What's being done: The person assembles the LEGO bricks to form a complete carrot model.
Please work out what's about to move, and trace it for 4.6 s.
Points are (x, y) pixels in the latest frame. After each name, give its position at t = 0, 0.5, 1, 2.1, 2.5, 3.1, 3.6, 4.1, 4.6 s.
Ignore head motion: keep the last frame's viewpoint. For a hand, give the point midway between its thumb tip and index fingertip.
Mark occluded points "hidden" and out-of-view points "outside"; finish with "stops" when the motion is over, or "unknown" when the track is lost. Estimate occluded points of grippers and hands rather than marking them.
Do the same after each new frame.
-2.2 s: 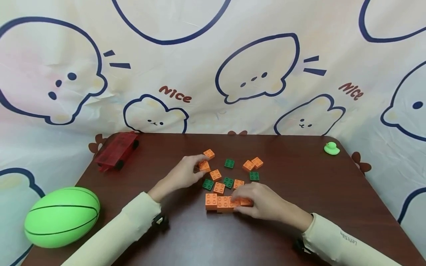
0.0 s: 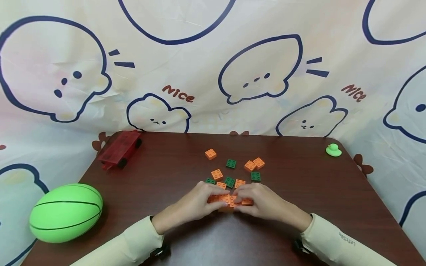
orange square LEGO brick: (216, 175) (216, 175) (216, 175) (216, 175) (216, 175) (220, 168) (236, 188) (235, 198) (234, 198)
right hand: (230, 208) (230, 209) (231, 209) (229, 208) (219, 178) (216, 172) (233, 194) (231, 207) (233, 207)

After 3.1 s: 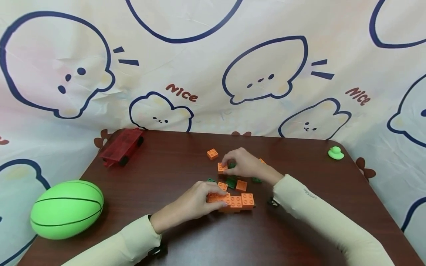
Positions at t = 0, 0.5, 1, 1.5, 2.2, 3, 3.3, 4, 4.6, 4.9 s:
orange square LEGO brick: (222, 168) (239, 189) (236, 199) stops
left hand: (223, 200) (224, 200) (224, 200) (223, 200) (224, 200) (224, 200) (224, 200) (223, 200) (223, 199) (220, 186)
right hand: (218, 172) (235, 195) (233, 207) (234, 208) (235, 209) (235, 209) (235, 209) (232, 207) stops

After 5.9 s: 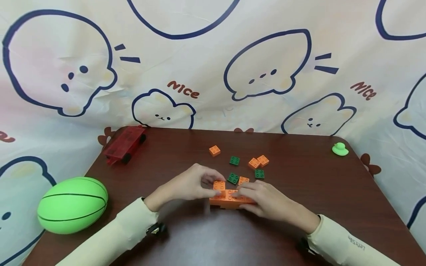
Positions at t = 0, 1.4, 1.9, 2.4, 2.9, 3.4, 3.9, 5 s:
right hand: (233, 204) (232, 204) (233, 204) (232, 203) (233, 203) (232, 203) (233, 203) (235, 191)

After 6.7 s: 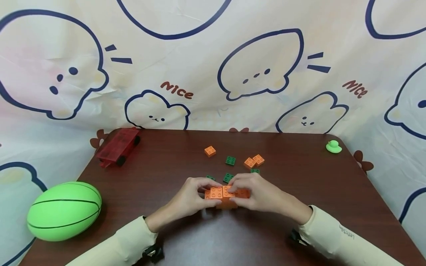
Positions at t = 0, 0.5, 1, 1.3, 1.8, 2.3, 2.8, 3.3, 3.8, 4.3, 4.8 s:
orange square LEGO brick: (250, 163) (250, 163) (250, 163) (250, 163) (250, 163) (250, 163) (250, 163) (250, 163) (248, 165) (244, 163) (240, 190)
right hand: (225, 199) (226, 201) (225, 200) (226, 201) (226, 203) (226, 203) (225, 203) (250, 163) (245, 166) (241, 167) (237, 195)

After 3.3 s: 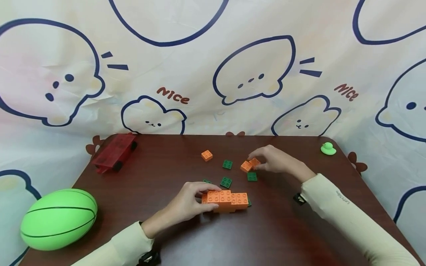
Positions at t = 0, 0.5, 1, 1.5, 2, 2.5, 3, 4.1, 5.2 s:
orange square LEGO brick: (246, 166) (244, 168) (240, 165) (236, 193) (236, 195) stops
right hand: (246, 166) (242, 169) (237, 170) (234, 198) (233, 203) (233, 204) stops

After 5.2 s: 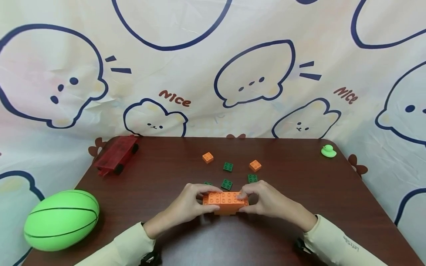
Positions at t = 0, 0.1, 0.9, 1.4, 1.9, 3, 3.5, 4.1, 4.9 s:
orange square LEGO brick: (208, 157) (208, 157) (208, 157) (209, 163) (216, 180) (220, 195) stops
left hand: (218, 199) (218, 199) (203, 159) (206, 165) (215, 181) (220, 196) stops

